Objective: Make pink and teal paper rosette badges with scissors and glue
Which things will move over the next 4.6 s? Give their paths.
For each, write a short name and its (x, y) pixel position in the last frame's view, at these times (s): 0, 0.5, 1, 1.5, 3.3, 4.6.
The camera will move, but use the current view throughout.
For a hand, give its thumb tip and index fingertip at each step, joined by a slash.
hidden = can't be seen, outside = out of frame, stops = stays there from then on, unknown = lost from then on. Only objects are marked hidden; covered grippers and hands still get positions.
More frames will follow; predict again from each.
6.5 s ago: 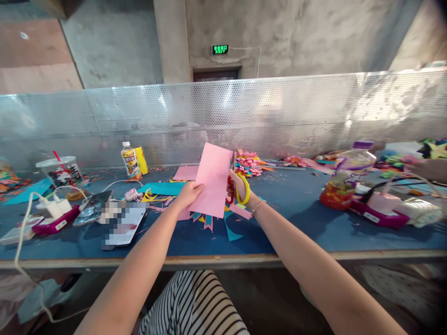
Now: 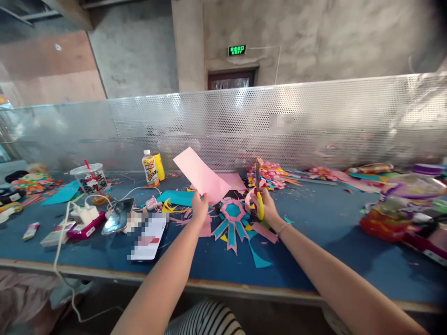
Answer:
pink paper sheet: (200, 176) (193, 166) (193, 165) (202, 164) (210, 163) (216, 165)
yellow-handled scissors: (258, 194) (251, 202) stops
pink paper strip: (249, 198) (261, 187) stops
left hand: (206, 193)/(205, 191) (201, 185)/(198, 181) (213, 187)/(204, 181) (218, 190)/(210, 183) (220, 193)/(213, 185) (223, 196)/(218, 188)
right hand: (251, 193)/(255, 193) (246, 204)/(249, 199) (247, 201)/(253, 199) (246, 203)/(251, 201) (247, 204)/(252, 205) (246, 201)/(251, 209)

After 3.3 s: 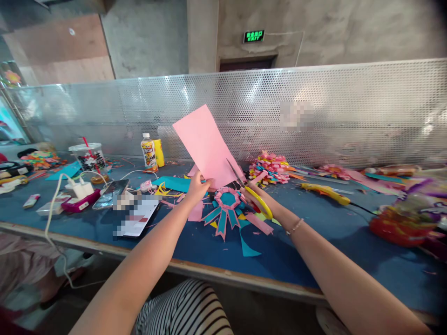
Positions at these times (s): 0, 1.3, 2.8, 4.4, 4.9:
pink paper sheet: (207, 147) (213, 149) (219, 156) (227, 165) (231, 170)
left hand: (214, 179)/(209, 171) (217, 182)/(213, 173) (220, 180)/(218, 176) (223, 185)/(224, 184) (225, 188)/(228, 185)
right hand: (241, 190)/(247, 193) (240, 188)/(246, 197) (242, 183)/(247, 194) (246, 178)/(240, 190) (243, 181)/(237, 187)

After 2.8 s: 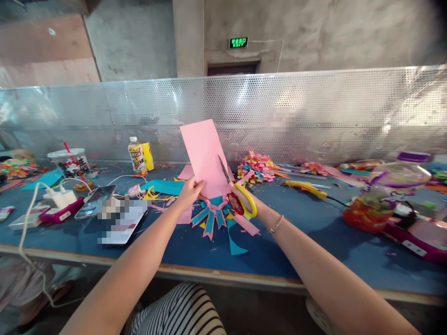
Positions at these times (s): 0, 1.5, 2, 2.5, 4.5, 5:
pink paper sheet: (206, 158) (215, 166) (219, 171) (220, 171) (225, 185) (227, 189)
yellow-handled scissors: (235, 187) (238, 186) (239, 187) (239, 186) hidden (251, 183)
left hand: (208, 181)/(206, 177) (211, 185)/(212, 185) (213, 189)/(216, 186) (214, 189)/(216, 187) (219, 200)/(219, 199) (219, 205)/(217, 205)
right hand: (228, 183)/(234, 194) (232, 178)/(227, 190) stops

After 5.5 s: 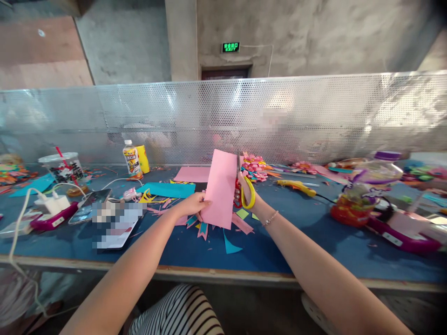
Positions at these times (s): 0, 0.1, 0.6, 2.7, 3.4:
pink paper sheet: (221, 189) (222, 191) (220, 188) (168, 159) (182, 157)
yellow-handled scissors: (243, 182) (246, 181) (245, 182) hidden (226, 193)
left hand: (214, 204)/(212, 205) (214, 205)/(212, 205) (212, 203)/(210, 204) (183, 177)/(181, 172) (195, 178)/(191, 174)

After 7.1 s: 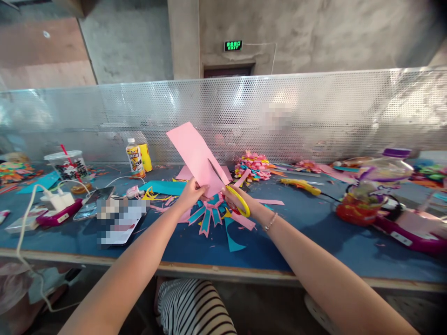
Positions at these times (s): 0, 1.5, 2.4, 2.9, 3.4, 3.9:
pink paper sheet: (198, 158) (195, 170) (200, 179) (202, 178) (204, 179) (207, 184)
left hand: (211, 184)/(207, 181) (202, 178)/(202, 180) (194, 171)/(193, 170) (199, 174)/(198, 174) (199, 175)/(198, 175) (204, 180)/(201, 175)
right hand: (221, 189)/(226, 195) (219, 195)/(224, 192) (218, 198)/(226, 193) (221, 195)/(223, 193) unknown

